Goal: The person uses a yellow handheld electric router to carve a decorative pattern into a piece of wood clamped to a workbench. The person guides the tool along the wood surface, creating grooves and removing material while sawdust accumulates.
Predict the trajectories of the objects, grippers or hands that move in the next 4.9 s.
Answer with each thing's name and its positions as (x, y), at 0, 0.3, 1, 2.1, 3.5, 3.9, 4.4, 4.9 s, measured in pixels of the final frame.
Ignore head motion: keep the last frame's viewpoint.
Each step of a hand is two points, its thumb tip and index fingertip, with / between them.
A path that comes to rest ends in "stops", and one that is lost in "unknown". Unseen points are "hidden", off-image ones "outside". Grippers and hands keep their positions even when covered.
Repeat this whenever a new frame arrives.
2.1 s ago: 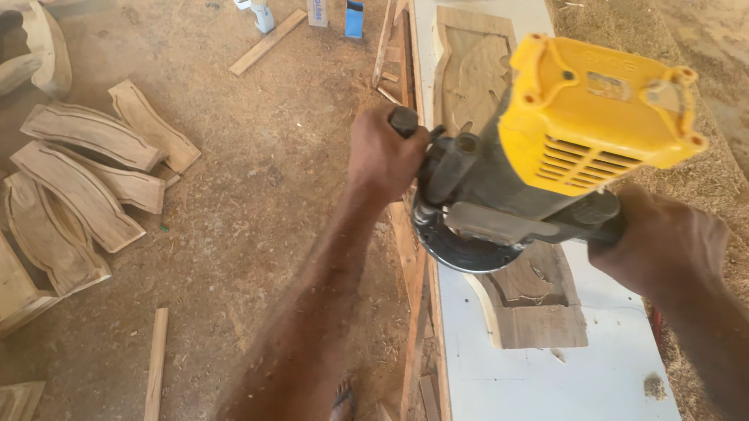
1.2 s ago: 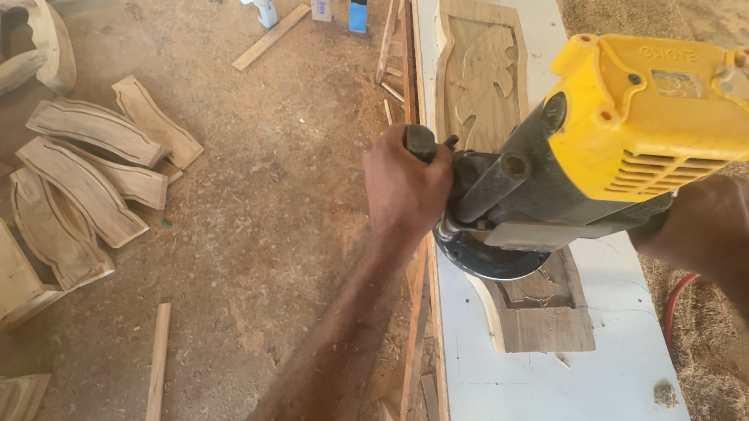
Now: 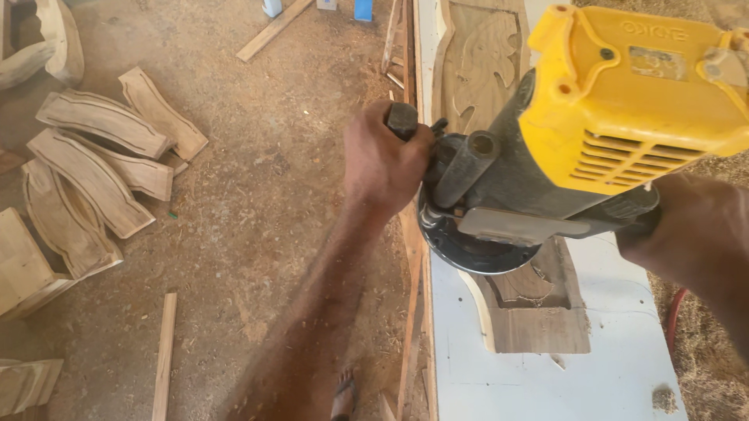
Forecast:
yellow and black electric router: (564, 152) (555, 151) (537, 151) (523, 180) (552, 193) (540, 204) (548, 204) (552, 198)
left hand: (418, 132)/(411, 141) (414, 126)/(403, 141) (408, 121)/(396, 134) (391, 143)/(384, 155) (425, 140)/(416, 148) (407, 156)/(399, 164) (406, 161)/(393, 174) (405, 158)/(389, 174)
right hand: (621, 230)/(642, 204) (614, 237)/(632, 202) (599, 237)/(633, 223) (597, 247)/(615, 228) (614, 279)/(650, 291) (609, 279)/(634, 275) (614, 273)/(639, 264) (618, 261)/(640, 247)

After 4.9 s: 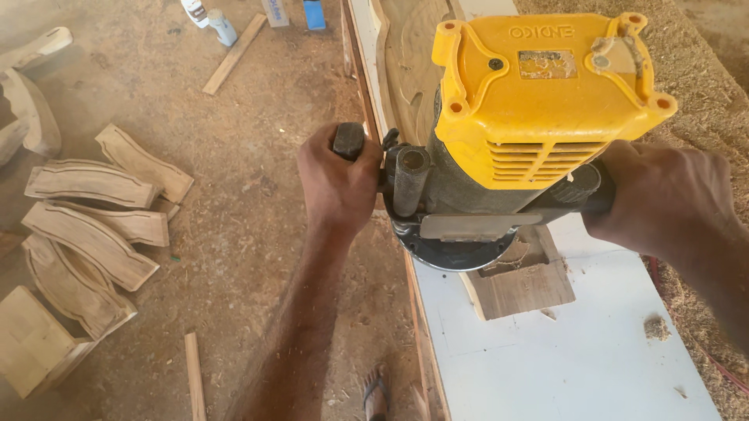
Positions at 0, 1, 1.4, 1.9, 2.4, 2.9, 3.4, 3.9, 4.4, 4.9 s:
yellow and black electric router: (515, 150) (496, 138) (486, 140) (477, 169) (489, 165) (494, 158) (486, 151) (458, 149) (455, 144) (446, 147)
left hand: (365, 143)/(354, 162) (363, 145)/(356, 162) (360, 148)/(357, 162) (350, 156)/(344, 177) (352, 162)/(345, 179) (351, 166)/(345, 182) (351, 166)/(346, 180) (336, 170)/(335, 180) stops
right hand: (596, 196)/(613, 178) (583, 182)/(592, 158) (579, 182)/(588, 162) (577, 218)/(594, 188) (583, 200)/(595, 185) (592, 185)/(602, 181) (585, 182)/(595, 169) (570, 188)/(572, 158) (564, 184)/(568, 156) (555, 188)/(561, 158)

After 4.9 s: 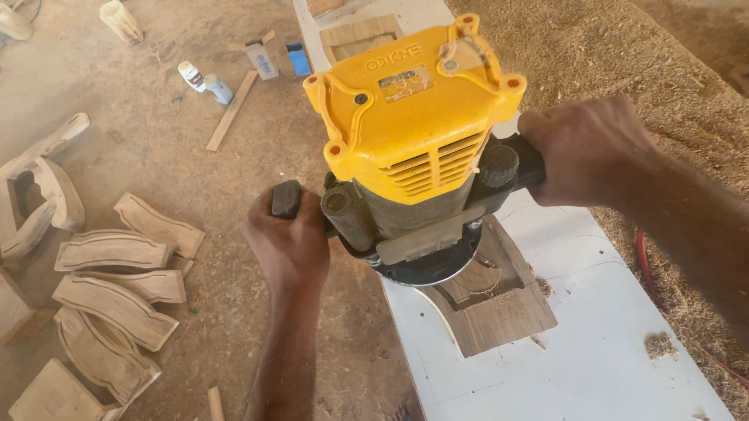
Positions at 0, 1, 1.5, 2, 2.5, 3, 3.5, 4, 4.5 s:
yellow and black electric router: (417, 159) (389, 192) (400, 197) (417, 192) (440, 190) (467, 182) (459, 177) (473, 169) (471, 166)
left hand: (306, 198)/(309, 207) (301, 206)/(302, 213) (297, 216)/(299, 229) (299, 220)/(302, 234) (298, 230)/(299, 247) (314, 254)/(315, 276) (317, 266)/(319, 286) (333, 272)/(330, 282) (316, 256)/(317, 269)
right hand: (541, 182)/(540, 150) (526, 209)/(527, 179) (537, 214)/(539, 183) (546, 209)/(552, 181) (563, 193)/(563, 178) (557, 170)/(521, 109) (537, 142)/(495, 108) (537, 147)/(491, 113) (530, 151)/(486, 112)

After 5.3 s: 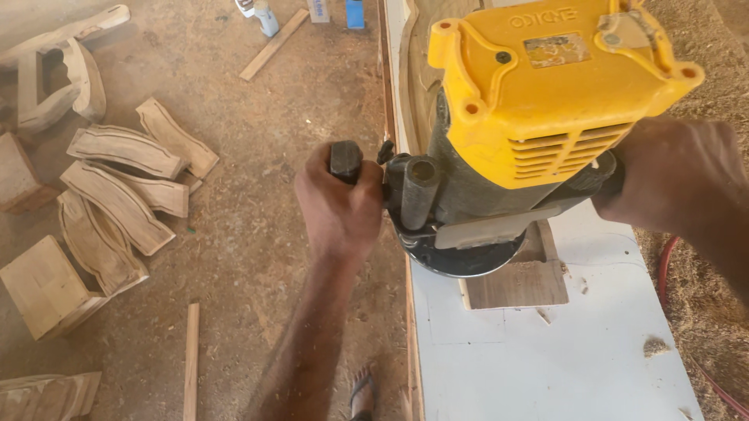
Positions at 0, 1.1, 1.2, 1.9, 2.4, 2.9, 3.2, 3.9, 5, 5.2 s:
yellow and black electric router: (527, 147) (499, 138) (500, 139) (505, 143) (524, 148) (538, 148) (547, 148) (552, 161) (533, 154) (523, 152)
left hand: (363, 166)/(357, 182) (354, 151)/(347, 161) (354, 153)/(348, 165) (352, 165)/(347, 180) (357, 174)/(353, 190) (364, 173)/(359, 187) (367, 174)/(362, 188) (378, 179)/(374, 189) (357, 156)/(348, 168) (351, 154)/(343, 163)
right hand: (607, 193)/(629, 176) (589, 196)/(611, 168) (588, 197)/(612, 168) (589, 189)/(612, 163) (599, 189)/(617, 168) (612, 190)/(627, 166) (612, 193)/(616, 159) (602, 186)/(604, 158) (605, 214)/(611, 198) (594, 223)/(613, 188)

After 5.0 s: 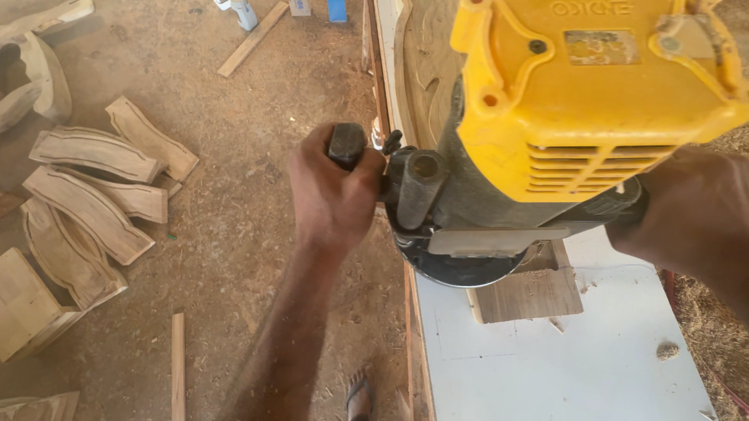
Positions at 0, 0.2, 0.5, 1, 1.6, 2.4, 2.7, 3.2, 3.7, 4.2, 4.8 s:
yellow and black electric router: (548, 147) (538, 146) (505, 153) (527, 169) (563, 168) (530, 181) (529, 183) (542, 192) (557, 194) (576, 192) (588, 182)
left hand: (369, 154)/(360, 166) (362, 152)/(355, 162) (355, 150)/(349, 158) (359, 180)/(354, 194) (385, 185)/(379, 196) (373, 183)/(363, 197) (367, 193)/(358, 206) (374, 201)/(367, 216) (383, 207)/(377, 225) (388, 214)/(383, 229) (400, 201)/(391, 211)
right hand: (614, 204)/(619, 189) (604, 214)/(621, 179) (593, 224)/(618, 201) (617, 213)/(644, 216) (616, 195)/(590, 144) (621, 222)/(640, 221) (625, 221)/(649, 217) (635, 226)/(645, 173) (634, 232)/(647, 152) (624, 221)/(623, 149) (621, 215)/(623, 168)

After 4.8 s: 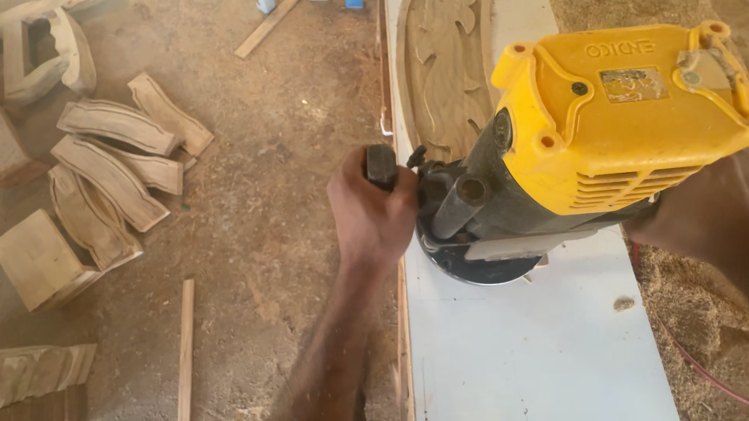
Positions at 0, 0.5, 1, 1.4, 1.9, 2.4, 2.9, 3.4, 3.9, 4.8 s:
yellow and black electric router: (576, 164) (544, 130) (529, 112) (527, 122) (543, 159) (556, 165) (529, 127) (508, 110) (509, 117) (526, 132)
left hand: (398, 170)/(390, 180) (387, 125)/(376, 138) (387, 103)/(378, 115) (382, 117)/(377, 132) (389, 150)/(381, 161) (394, 157)/(386, 165) (382, 123)/(371, 139) (374, 103)/(367, 117) (370, 115)/(363, 131) (359, 121)/(354, 138)
right hand: (610, 201)/(615, 156) (617, 210)/(636, 164) (603, 203)/(635, 183) (598, 193)/(623, 173) (613, 226)/(633, 192) (621, 232)/(644, 204) (606, 211)/(631, 182) (587, 196)/(614, 170) (594, 188)/(616, 167) (601, 213)/(628, 176)

